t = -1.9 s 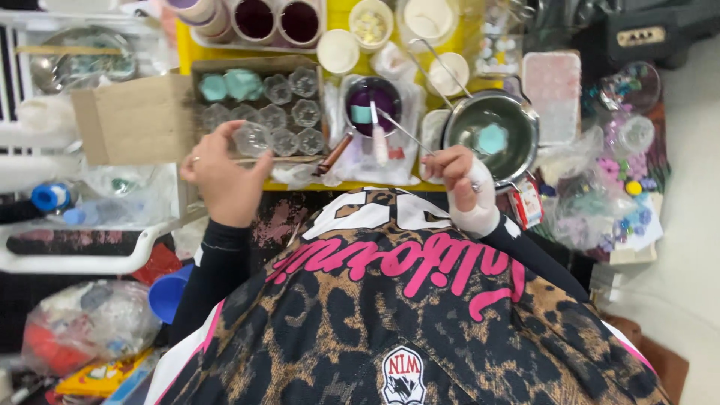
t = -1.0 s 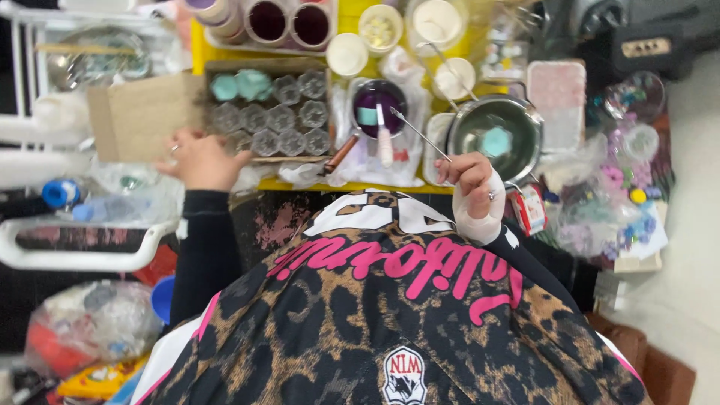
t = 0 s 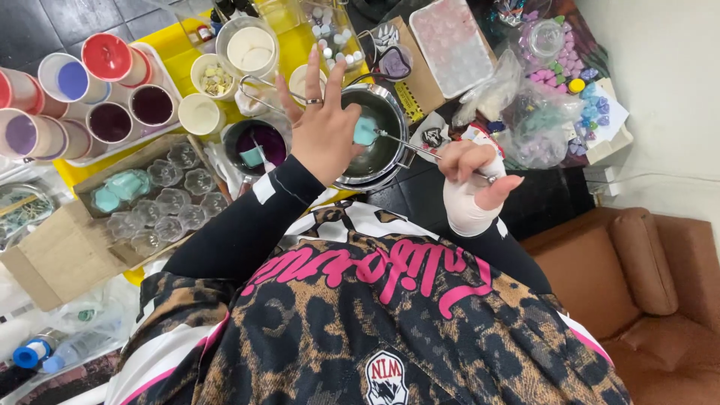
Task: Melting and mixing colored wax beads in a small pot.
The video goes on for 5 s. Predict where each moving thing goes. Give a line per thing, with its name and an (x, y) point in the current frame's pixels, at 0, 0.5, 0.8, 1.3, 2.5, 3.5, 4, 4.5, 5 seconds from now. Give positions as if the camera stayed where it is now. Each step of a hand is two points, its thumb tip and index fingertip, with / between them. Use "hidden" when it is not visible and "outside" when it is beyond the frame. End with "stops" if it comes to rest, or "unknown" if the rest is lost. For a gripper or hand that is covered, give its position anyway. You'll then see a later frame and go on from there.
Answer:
thin metal rod tool: (425, 154) (395, 141) (383, 137) (367, 131) hidden hidden hidden hidden hidden
teal molded wax piece: (364, 132) (355, 135) (352, 136) (353, 135) (352, 144) (352, 139) stops
clear plastic mold cup: (364, 134) (356, 137) stops
right hand: (521, 185)/(464, 177) (478, 155)/(432, 155) (454, 142)/(413, 146) (411, 114)/(390, 133) (353, 113)/(362, 139) (375, 139)/(381, 157) (360, 115)/(365, 138) (353, 108)/(360, 131) (380, 132)/(383, 153)

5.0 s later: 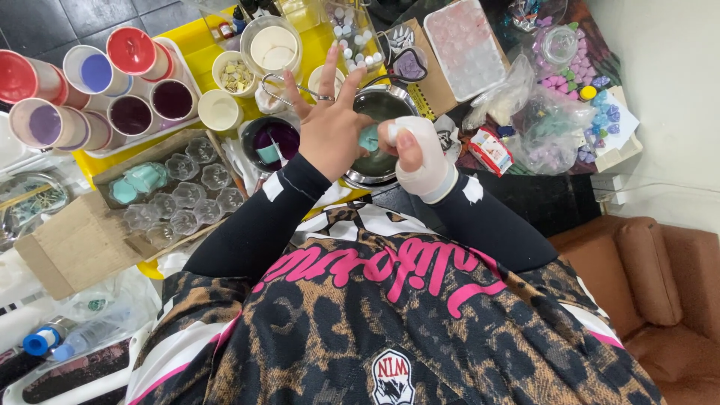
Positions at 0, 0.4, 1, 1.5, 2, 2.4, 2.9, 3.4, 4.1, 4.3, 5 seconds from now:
thin metal rod tool: hidden hidden hidden hidden hidden hidden hidden (383, 134) (383, 136) (385, 136) (416, 124)
left hand: (361, 151)/(371, 128) (362, 147)/(362, 136) (364, 151)/(367, 133) (364, 157)/(367, 134) (361, 152)/(370, 132) (362, 153)/(371, 133) (361, 154)/(369, 132) (361, 154)/(369, 130) (359, 156)/(364, 139) (358, 155)/(360, 141) (362, 158)/(356, 138)
right hand: (397, 134)/(397, 155) (374, 114)/(377, 140) (397, 116)/(393, 143) (397, 119)/(395, 143) (395, 120)/(397, 145) (395, 121)/(396, 146) (401, 118)/(398, 145) (416, 100)/(414, 137) (411, 103)/(413, 137) (417, 103)/(417, 137) (489, 81)/(465, 124)

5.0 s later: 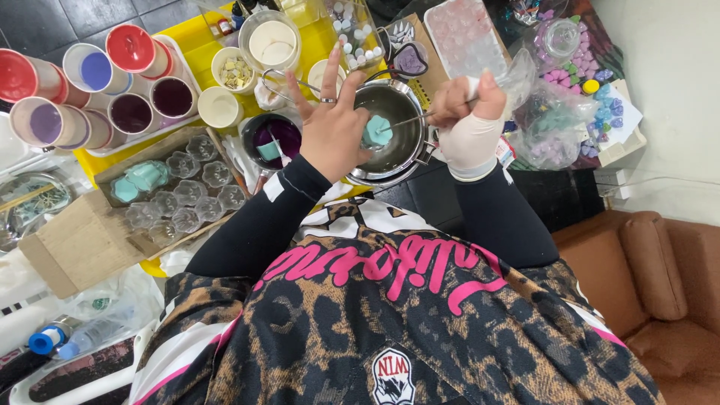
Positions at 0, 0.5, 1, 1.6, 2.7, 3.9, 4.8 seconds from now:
thin metal rod tool: (419, 117) (450, 104) (453, 106) (464, 117) (469, 114) (427, 110) (427, 108)
teal molded wax piece: (377, 132) (389, 114) (390, 116) (391, 128) (402, 120) (367, 110) (370, 101)
clear plastic mold cup: (376, 135) (374, 135) (370, 132) (367, 134) (321, 145) hidden hidden
left hand: (363, 152)/(358, 132) (367, 150)/(363, 124) (370, 142)/(367, 115) (383, 153)/(374, 116) (335, 159)/(307, 136) (255, 153)/(247, 136) (258, 140)/(260, 128)
right hand: (493, 72)/(468, 117) (568, 60)/(521, 109) (582, 63)/(532, 115) (596, 75)/(544, 125) (593, 82)/(549, 124) (534, 89)/(494, 130) (534, 100)/(492, 133)

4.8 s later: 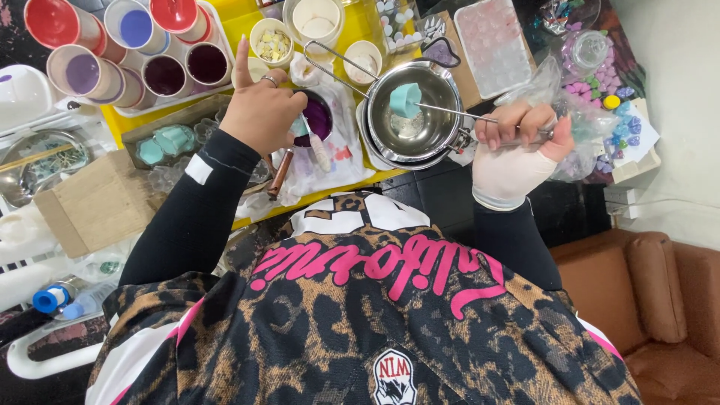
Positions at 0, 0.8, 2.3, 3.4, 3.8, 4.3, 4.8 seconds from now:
thin metal rod tool: (461, 114) (354, 163) (345, 154) (339, 153) stops
teal molded wax piece: (405, 100) (331, 137) (334, 122) (323, 119) stops
clear plastic mold cup: hidden hidden hidden (296, 176) (307, 179) (312, 179) (315, 185)
left hand: (283, 127)/(288, 114) (285, 120)/(291, 112) (284, 136)/(289, 119) (307, 191)/(295, 161) (314, 185)/(306, 167) (316, 179)/(306, 164) (329, 134)/(324, 116)
right hand: (573, 118)/(524, 145) (365, 204)/(372, 203) (353, 197)/(350, 195) (348, 198)/(347, 199) (343, 198)/(343, 196) (340, 196)/(339, 194) (346, 190)/(338, 192)

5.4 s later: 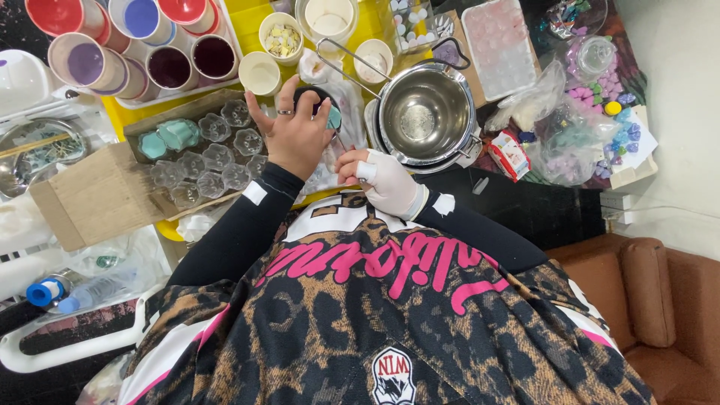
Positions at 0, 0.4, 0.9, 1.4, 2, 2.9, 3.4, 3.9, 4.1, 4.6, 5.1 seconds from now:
left hand: (329, 129)/(325, 109) (331, 129)/(328, 108) (329, 130)/(325, 105) (325, 128)/(319, 106) (320, 130)/(311, 117) (331, 133)/(340, 135) (317, 121)/(321, 129) (318, 119)/(307, 130) (319, 120)/(309, 130) (310, 119)/(305, 125) (301, 127)/(302, 115)
right hand: (353, 179)/(343, 180) (344, 185)/(340, 181) (341, 186)/(336, 183) (345, 188)/(338, 185) (367, 180)/(367, 172) (357, 176)/(350, 176) (358, 185)/(355, 185) (358, 190)/(357, 191) stops

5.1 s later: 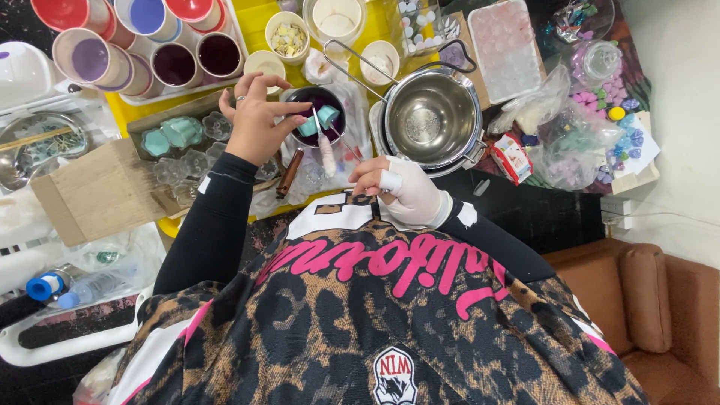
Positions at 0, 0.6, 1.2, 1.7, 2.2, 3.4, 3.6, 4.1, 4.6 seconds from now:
left hand: (304, 124)/(306, 112) (288, 141)/(296, 125) (283, 150)/(293, 133) (287, 156)/(300, 141) (282, 151)/(295, 139) (292, 136)/(256, 65) (288, 137)/(252, 60) (298, 150)/(246, 58) (314, 144)/(275, 60)
right hand: (364, 190)/(361, 191) (369, 190)/(354, 190) (362, 189)/(355, 189) (361, 189)/(355, 189) (365, 189)/(356, 186) (363, 193)/(357, 188) (363, 194)/(356, 189) (365, 193)/(359, 190) (360, 214)/(357, 203)

